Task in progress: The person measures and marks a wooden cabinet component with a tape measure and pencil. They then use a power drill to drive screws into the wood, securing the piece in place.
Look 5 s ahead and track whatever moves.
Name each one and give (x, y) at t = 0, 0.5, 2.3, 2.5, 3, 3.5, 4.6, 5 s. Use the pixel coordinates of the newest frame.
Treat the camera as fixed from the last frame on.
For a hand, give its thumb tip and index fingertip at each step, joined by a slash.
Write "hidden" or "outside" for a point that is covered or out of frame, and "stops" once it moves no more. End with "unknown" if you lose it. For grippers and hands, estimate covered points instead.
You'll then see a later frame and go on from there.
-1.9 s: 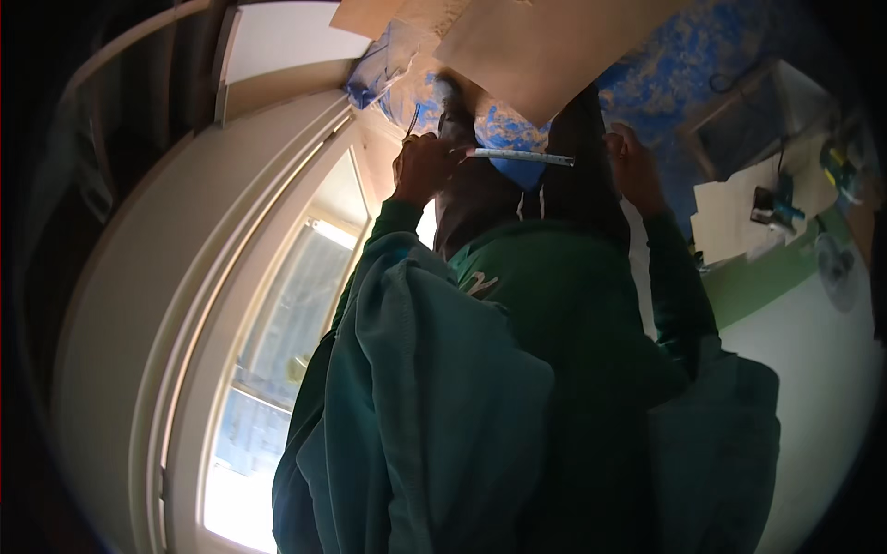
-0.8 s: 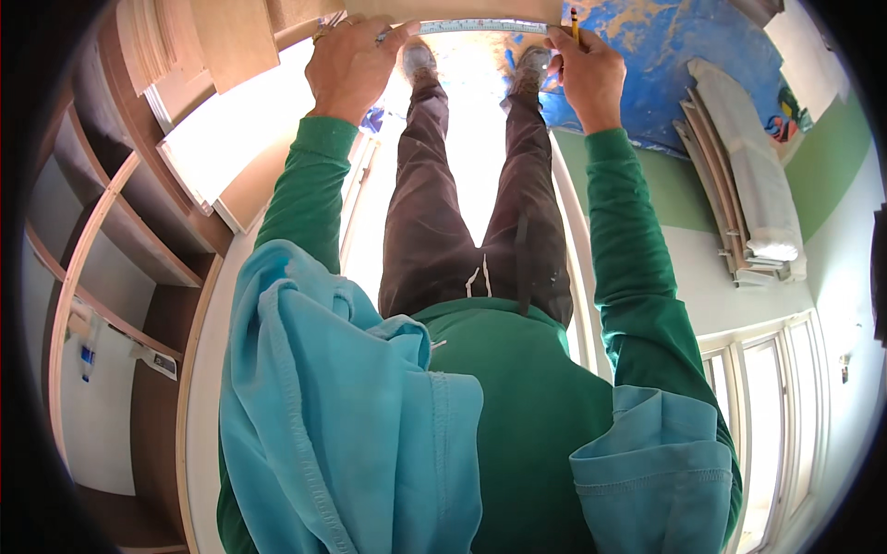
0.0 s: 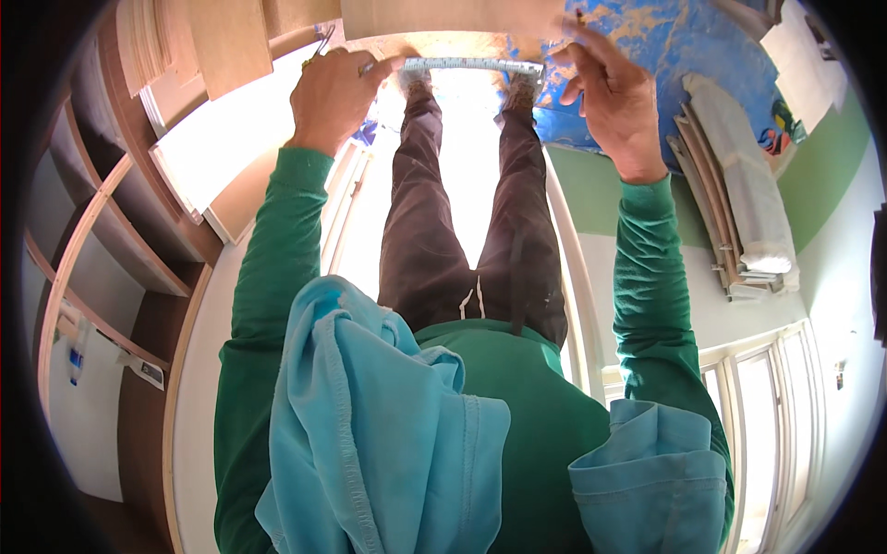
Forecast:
yellow and black tape measure: (381, 66) (396, 186) (390, 39) (389, 39) (392, 35) (385, 26) stops
yellow pencil: (579, 19) (571, 37) (591, 52) (591, 52) (589, 53) (584, 58) (585, 62) (605, 75)
left hand: (393, 65)/(370, 74) (414, 183)/(390, 193) (409, 37)/(381, 39) (408, 34)/(377, 34) (411, 29)/(381, 30) (410, 25)/(379, 20) stops
right hand: (568, 57)/(568, 28) (534, 37)/(531, 27) (562, 38)/(556, 38) (559, 39)/(556, 42) (562, 42)/(556, 44) (562, 36)/(557, 35) (562, 33)/(559, 28) (583, 50)/(580, 39)

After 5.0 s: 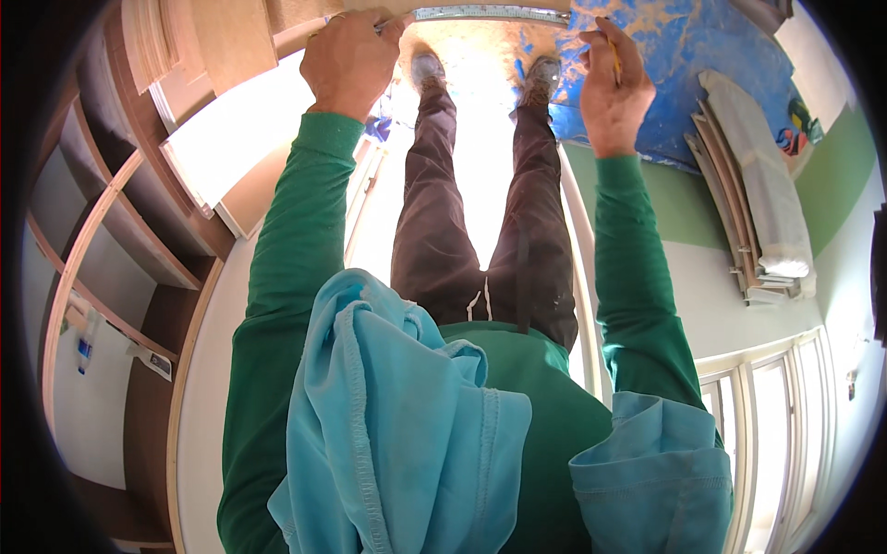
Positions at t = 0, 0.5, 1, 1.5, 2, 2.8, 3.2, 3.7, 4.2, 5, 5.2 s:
yellow pencil: (617, 64) (586, 78) (618, 64) (572, 35) (572, 44) stops
right hand: (592, 37)/(589, 27) (568, 105)/(576, 75) (589, 72)/(590, 57) (543, 26)/(550, 12) (535, 40)/(538, 28) stops

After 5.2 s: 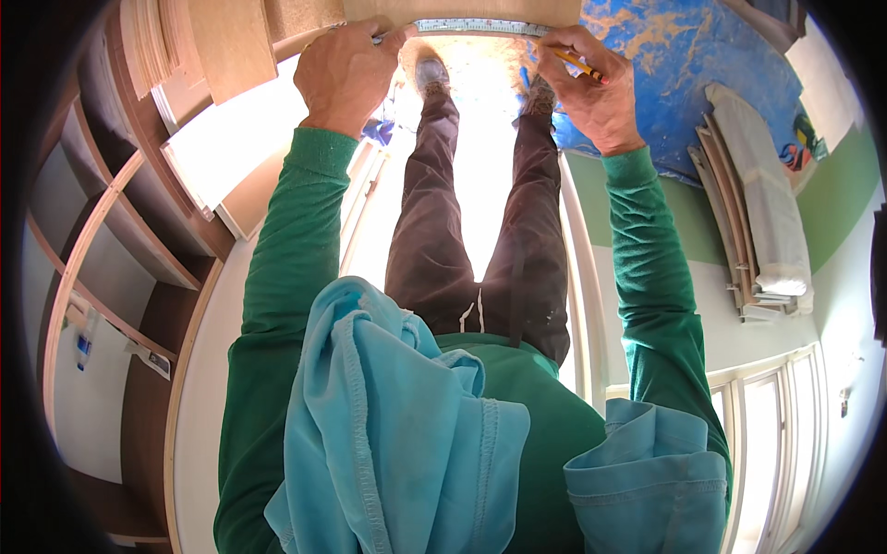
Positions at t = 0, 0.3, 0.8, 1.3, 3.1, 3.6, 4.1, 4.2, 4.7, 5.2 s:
yellow and black tape measure: (388, 33) (390, 32) (427, 198) (441, 230) hidden hidden hidden hidden hidden hidden
left hand: (405, 31)/(380, 36) (408, 30)/(382, 37) (456, 205)/(435, 205) (466, 301)/(462, 170) unknown
right hand: (542, 54)/(548, 44) (541, 54)/(542, 45) (572, 218)/(551, 211) (520, 259)/(503, 243) unknown

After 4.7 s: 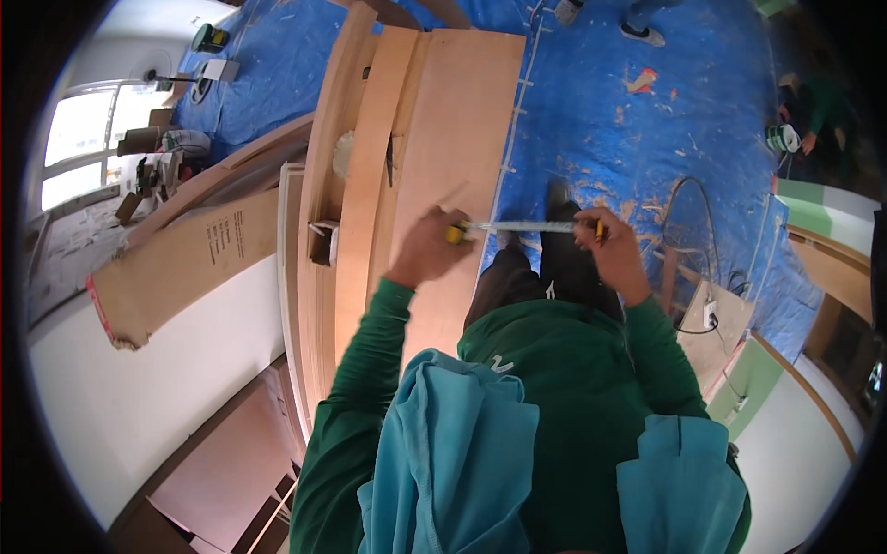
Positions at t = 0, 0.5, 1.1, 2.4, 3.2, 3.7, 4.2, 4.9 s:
yellow and black tape measure: (456, 233) (435, 45) (433, 40) (492, 248) (533, 269) (571, 321) (566, 415) (541, 418)
yellow pencil: (599, 230) (556, 55) (545, 56) (523, 46) (525, 113) (523, 184) (523, 395) (477, 417)
left hand: (473, 244)/(468, 220) (449, 46)/(437, 48) (445, 42)/(433, 42) (506, 245)/(499, 250) (541, 257)/(534, 267) (562, 308)/(574, 311) (530, 434)/(515, 411) (515, 443)/(498, 427)
right hand: (577, 229)/(579, 220) (542, 54)/(542, 55) (534, 53)/(535, 53) (514, 46)/(515, 43) (539, 54)/(542, 56) (532, 170)/(524, 177) (525, 402)/(514, 409) (487, 420)/(481, 427)

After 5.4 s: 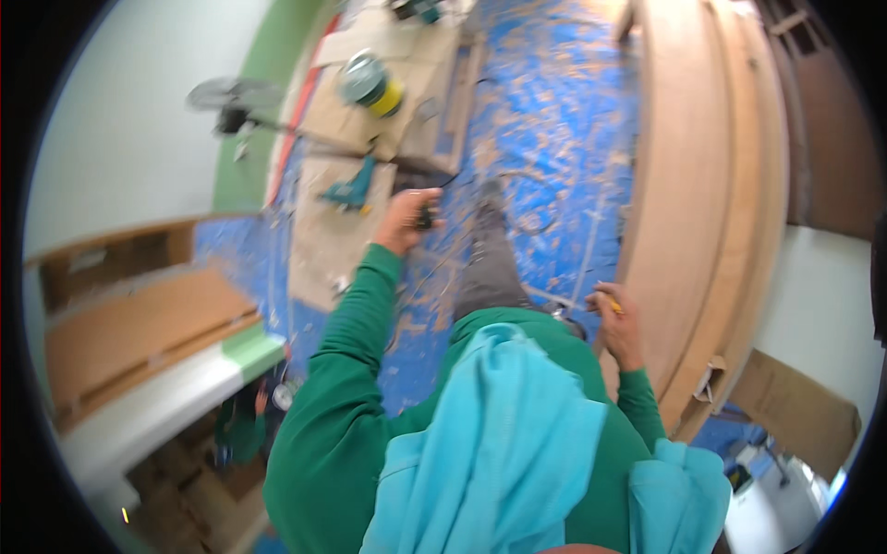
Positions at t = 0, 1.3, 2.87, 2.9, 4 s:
long narrow plywood strip: (741, 208) (741, 208) (702, 5) (704, 6) outside
left hand: (435, 191)/(432, 195) outside (723, 3)/(708, 1) (722, 4)/(706, 1) outside
right hand: (598, 296)/(594, 292) (630, 19)/(637, 25) outside outside outside

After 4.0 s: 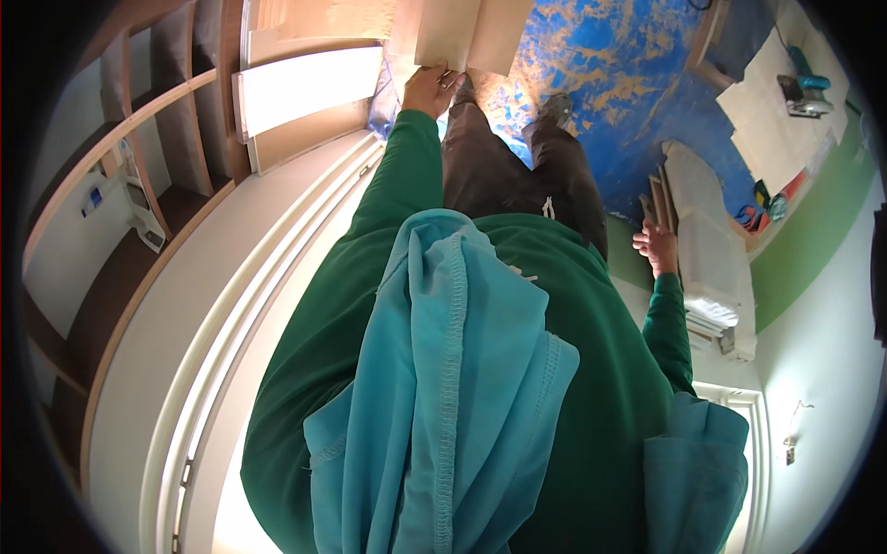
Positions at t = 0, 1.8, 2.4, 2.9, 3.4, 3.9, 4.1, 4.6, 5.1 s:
yellow pencil: hidden hidden (506, 37) (499, 53) (500, 58) (510, 87) (514, 98) (522, 124) hidden
long narrow plywood strip: (446, 32) (457, 27) (454, 45) (455, 50) (455, 55) (458, 40) (466, 39) outside (462, 0)
left hand: (441, 65)/(443, 60) (447, 63)/(456, 63) (446, 73)/(427, 34) (441, 64)/(427, 24) (443, 64)/(429, 24) (456, 60)/(428, 25) (486, 35)/(433, 11) (481, 38)/(432, 10) (475, 43)/(438, 11)
right hand: (643, 219)/(641, 231) (545, 144)/(546, 153) (487, 66)/(493, 38) (477, 75)/(484, 67) (487, 78)/(485, 75) (466, 84)/(463, 84) (462, 72)/(456, 76) (493, 126)/(492, 122) (466, 84)/(458, 81)

